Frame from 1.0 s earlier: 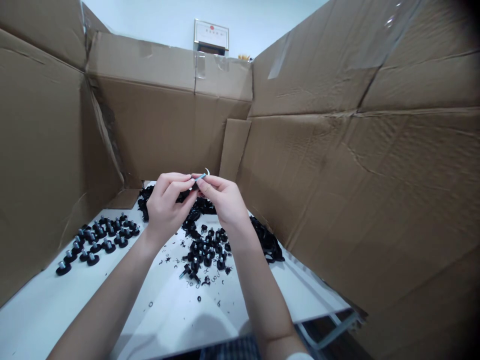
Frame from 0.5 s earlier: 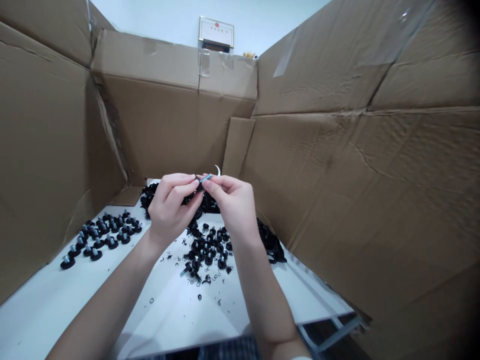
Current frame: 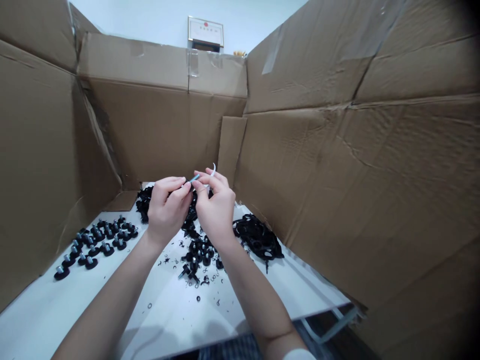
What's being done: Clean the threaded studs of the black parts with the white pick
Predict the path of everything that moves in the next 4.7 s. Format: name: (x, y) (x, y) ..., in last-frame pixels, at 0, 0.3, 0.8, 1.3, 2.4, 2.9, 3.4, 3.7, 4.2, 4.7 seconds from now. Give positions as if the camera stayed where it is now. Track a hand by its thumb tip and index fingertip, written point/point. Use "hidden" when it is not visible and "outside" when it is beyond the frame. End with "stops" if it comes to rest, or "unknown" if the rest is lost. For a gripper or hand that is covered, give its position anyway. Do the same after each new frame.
white dental floss pick: (212, 174) (229, 168) (278, 168) (256, 170) (248, 167) (246, 166) (252, 165) stops
black knob with threaded stud: (190, 184) (186, 182) (180, 183) (165, 179) (141, 244) (137, 241) (133, 239) (125, 236) (118, 233) (109, 229)
left hand: (188, 188)/(193, 186) (188, 185)/(187, 181) (181, 186)/(184, 175) (170, 185)/(171, 175) (156, 230)/(154, 228) (172, 234)/(172, 230) (139, 242)/(139, 235) (129, 243)/(127, 237) (120, 218)/(119, 218) (105, 214)/(112, 214)
right hand: (197, 179)/(190, 187) (211, 172)/(205, 179) (264, 174)/(259, 171) (242, 169)/(241, 173) (235, 169)/(232, 175) (233, 170)/(229, 175) (239, 168)/(234, 174) (241, 167)/(235, 175) (239, 166)/(234, 173) (238, 167)/(232, 172)

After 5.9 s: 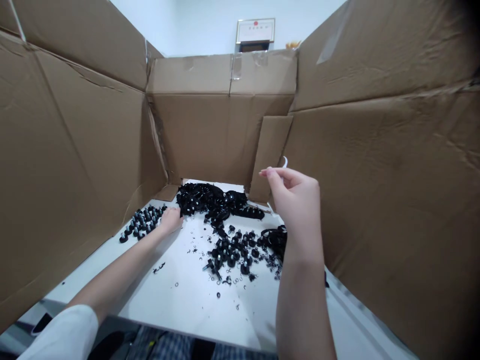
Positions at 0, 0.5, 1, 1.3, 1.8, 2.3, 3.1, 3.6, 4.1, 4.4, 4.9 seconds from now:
white dental floss pick: (284, 165) (282, 165) (272, 166) (272, 167) (269, 168) (263, 167) (237, 173) (238, 175) (254, 178) (244, 178) (257, 176)
black knob with threaded stud: hidden (170, 218) (161, 224) hidden hidden hidden hidden hidden hidden hidden hidden
black knob with threaded stud: hidden hidden hidden (210, 269) (210, 265) (214, 200) (195, 179) (199, 189) (199, 177) (200, 180) (208, 177)
left hand: (185, 217)/(183, 211) (176, 223)/(175, 218) (164, 225)/(164, 219) (178, 229)/(177, 222) (204, 271)/(208, 271) (214, 210)/(215, 200) (215, 194)/(214, 178) (217, 203)/(221, 191) (213, 189)/(211, 176) (209, 186)/(214, 183) (216, 192)/(216, 172)
right hand: (268, 170)/(260, 176) (267, 170)/(258, 175) (256, 172)/(249, 179) (257, 171)/(249, 179) (255, 172)/(246, 179) (243, 174)/(239, 173) (218, 187)/(213, 189) (228, 184)/(226, 197) (236, 184)/(230, 166) (227, 186)/(217, 182) (235, 187)/(223, 176)

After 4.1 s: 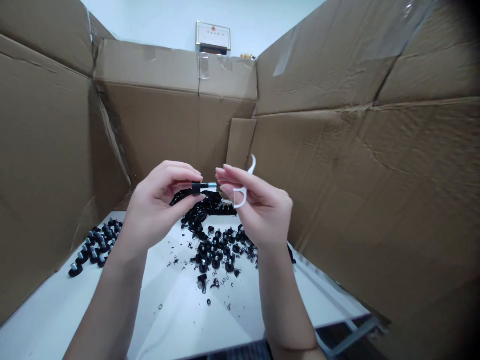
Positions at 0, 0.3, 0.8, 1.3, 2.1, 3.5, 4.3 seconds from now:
white dental floss pick: (247, 180) (236, 180) (250, 178) (259, 191) (243, 198) (237, 188) (250, 188)
black knob with threaded stud: (200, 187) (201, 190) (209, 185) (203, 184) (210, 182) (199, 174) (216, 180)
left hand: (201, 194)/(201, 181) (198, 192)/(205, 189) (206, 198)/(206, 177) (204, 195)/(202, 174) (208, 188)/(207, 183) (204, 184)/(203, 178) (217, 192)/(218, 186)
right hand: (228, 187)/(221, 169) (217, 191)/(207, 187) (226, 190)/(218, 181) (247, 181)/(232, 172) (226, 191)/(222, 194) (218, 180)/(215, 182) (234, 177)/(228, 181)

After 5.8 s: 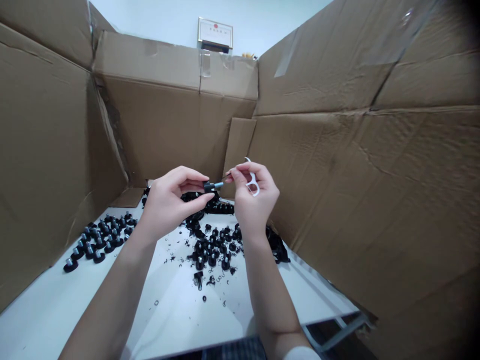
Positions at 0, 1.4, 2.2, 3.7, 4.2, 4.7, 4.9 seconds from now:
white dental floss pick: (251, 178) (247, 177) (218, 202) (288, 160) (248, 179) (261, 183) (260, 180)
black knob with threaded stud: (211, 187) (182, 181) (194, 198) (125, 174) (162, 179) (174, 172) (176, 176)
left hand: (212, 196)/(208, 184) (185, 177)/(183, 176) (199, 204)/(198, 197) (126, 180)/(131, 166) (161, 181)/(165, 170) (170, 169)/(174, 169) (180, 175)/(175, 170)
right hand: (235, 170)/(237, 170) (227, 173)/(232, 167) (193, 207)/(196, 208) (281, 161)/(274, 165) (239, 181)/(236, 189) (251, 177)/(252, 191) (250, 179)/(248, 188)

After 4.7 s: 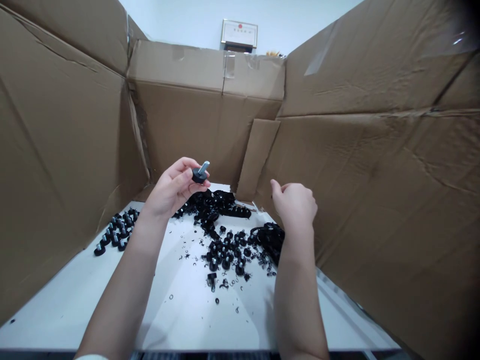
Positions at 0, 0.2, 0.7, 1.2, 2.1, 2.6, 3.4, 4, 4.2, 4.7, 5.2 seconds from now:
white dental floss pick: (283, 189) (283, 185) (283, 176) (285, 179) (284, 181) (280, 182) (265, 183) (265, 169) (267, 171) (286, 197) (278, 188)
black knob with threaded stud: (200, 174) (199, 178) (164, 197) (154, 212) (128, 248) stops
black knob with threaded stud: hidden hidden hidden (214, 259) (219, 253) (233, 203) (243, 190) (232, 179) (231, 179) (231, 182) (235, 182)
left hand: (194, 170)/(197, 170) (201, 176)/(197, 171) (167, 202)/(164, 199) unknown
right hand: (273, 182)/(273, 197) (271, 183)/(269, 193) (271, 175)/(265, 188) (275, 174)/(268, 189) (275, 174)/(266, 188) (264, 181)/(260, 185) (248, 187)/(241, 193) (251, 177)/(242, 176) (249, 184)/(251, 156) (273, 181)/(275, 155) (264, 183)/(258, 171)

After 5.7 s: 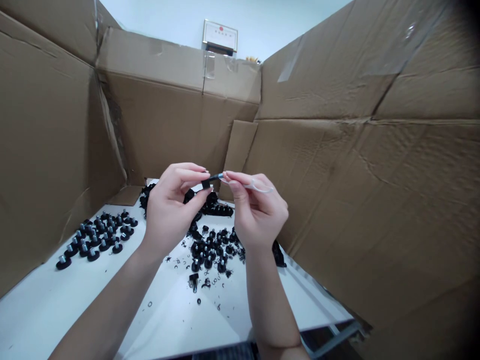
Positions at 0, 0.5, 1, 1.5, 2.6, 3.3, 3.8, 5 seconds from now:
white dental floss pick: (248, 186) (250, 188) (248, 190) (246, 183) (241, 186) (255, 179) (242, 180) (247, 182)
black knob with threaded stud: (209, 181) (211, 182) (215, 184) (216, 184) (222, 195) (199, 174) (204, 178) (210, 180)
left hand: (210, 188)/(210, 180) (209, 188)/(212, 184) (210, 191)/(215, 187) (206, 189)/(218, 190) (211, 197)/(222, 200) (202, 176)/(197, 167) (208, 187)/(207, 176) (217, 189)/(208, 174)
right hand: (234, 182)/(225, 176) (235, 183)/(225, 177) (234, 184)/(225, 179) (234, 177)/(225, 174) (227, 189)/(228, 185) (240, 171)/(240, 170) (230, 178)/(225, 172) (223, 177)/(232, 172)

